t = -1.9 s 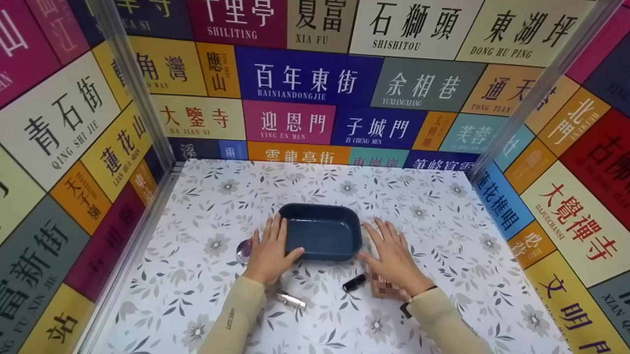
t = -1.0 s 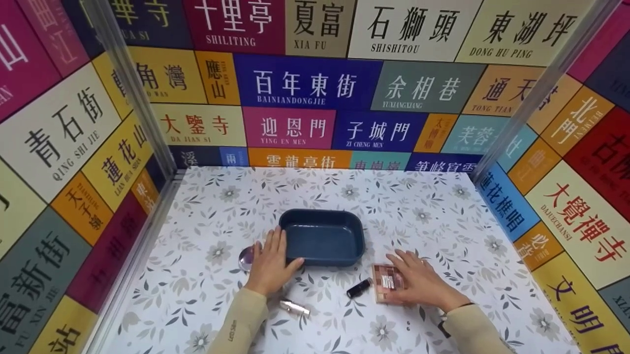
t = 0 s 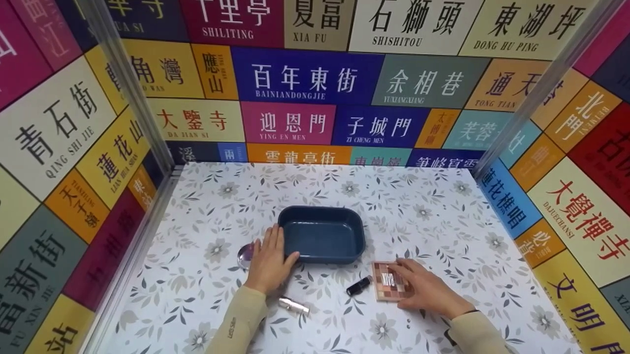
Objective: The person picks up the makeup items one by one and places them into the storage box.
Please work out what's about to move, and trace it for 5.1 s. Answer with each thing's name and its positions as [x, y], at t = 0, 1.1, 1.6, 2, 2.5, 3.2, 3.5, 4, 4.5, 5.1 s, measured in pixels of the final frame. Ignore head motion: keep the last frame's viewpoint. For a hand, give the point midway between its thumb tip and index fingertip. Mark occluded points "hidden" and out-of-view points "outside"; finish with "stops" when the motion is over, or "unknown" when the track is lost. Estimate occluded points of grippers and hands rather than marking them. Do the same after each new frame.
square eyeshadow palette: [392, 282] [395, 282] [395, 266] [372, 239] [347, 226] [336, 227] [333, 228] [330, 234] stops
right hand: [399, 279] [402, 279] [402, 262] [377, 237] [351, 224] [339, 226] [337, 228] [332, 234] stops

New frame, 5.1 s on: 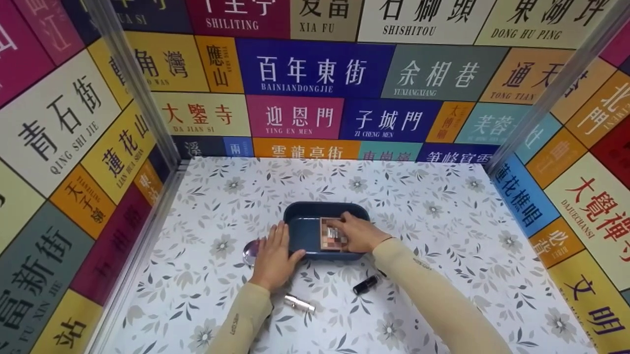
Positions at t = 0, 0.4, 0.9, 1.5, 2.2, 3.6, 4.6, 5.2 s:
right hand: [339, 232] [339, 233] [340, 233] [341, 229] [344, 226] [357, 246] [372, 275] [375, 283]

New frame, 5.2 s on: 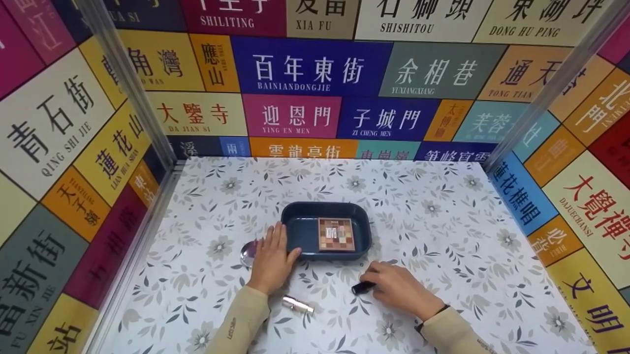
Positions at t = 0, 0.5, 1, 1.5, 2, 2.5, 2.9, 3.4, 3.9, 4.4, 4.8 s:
black lipstick tube: [365, 286] [365, 288] [365, 288] [361, 283] [356, 273] [350, 252] [344, 237] [341, 238] [340, 246] hidden hidden
right hand: [374, 284] [371, 284] [372, 285] [369, 280] [364, 271] [355, 250] [350, 236] [348, 235] [349, 242] stops

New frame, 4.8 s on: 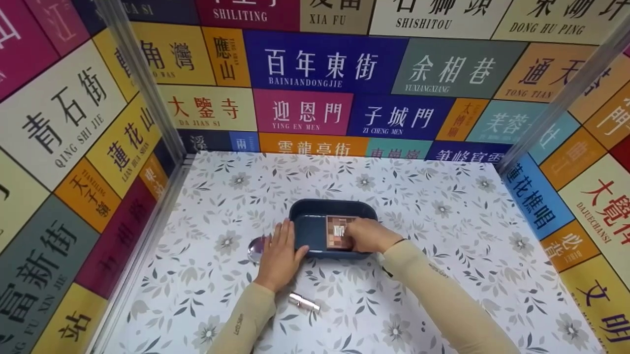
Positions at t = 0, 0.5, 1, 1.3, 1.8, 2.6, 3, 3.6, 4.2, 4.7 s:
round silver compact: [259, 249] [259, 249] [259, 249] [259, 249] [261, 248] [265, 248] [265, 243] [270, 227] [294, 215] [309, 214]
left hand: [305, 229] [305, 229] [306, 228] [305, 228] [291, 228] [279, 240] [279, 236] [286, 220] [309, 210] [323, 212]
right hand: [359, 241] [356, 239] [357, 221] [364, 220] [369, 224] [369, 225] unknown

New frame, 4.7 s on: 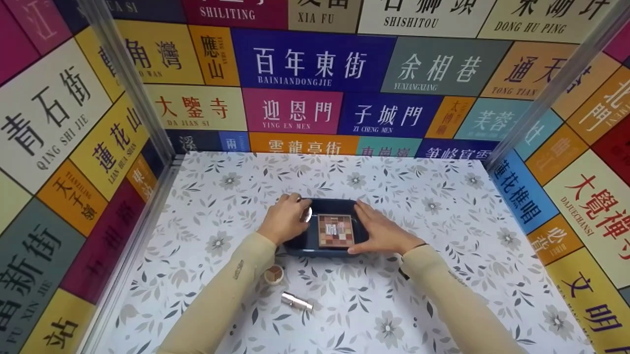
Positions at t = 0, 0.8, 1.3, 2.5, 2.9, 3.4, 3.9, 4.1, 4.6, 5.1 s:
round silver compact: [300, 213] [301, 221] [301, 224] stops
left hand: [314, 210] [315, 217] [314, 219] [313, 224] [315, 224] [317, 221] [317, 216] [314, 215] [300, 224] [287, 234]

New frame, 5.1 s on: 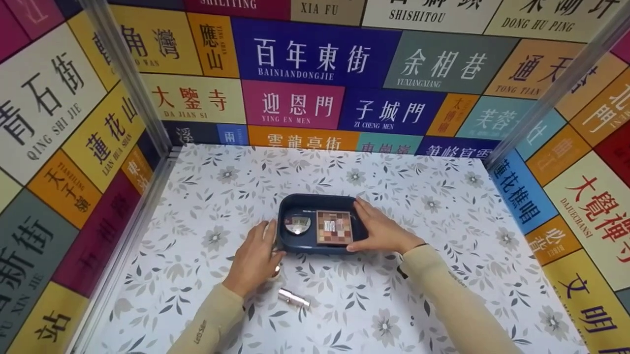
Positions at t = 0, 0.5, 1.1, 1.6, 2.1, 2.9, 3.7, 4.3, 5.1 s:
small round beige makeup jar: [272, 269] [272, 268] [272, 268] [270, 264] [269, 247] [294, 223] hidden hidden hidden
left hand: [285, 230] [285, 254] [282, 266] [279, 262] [279, 247] [302, 221] [309, 227] [311, 232] [311, 227]

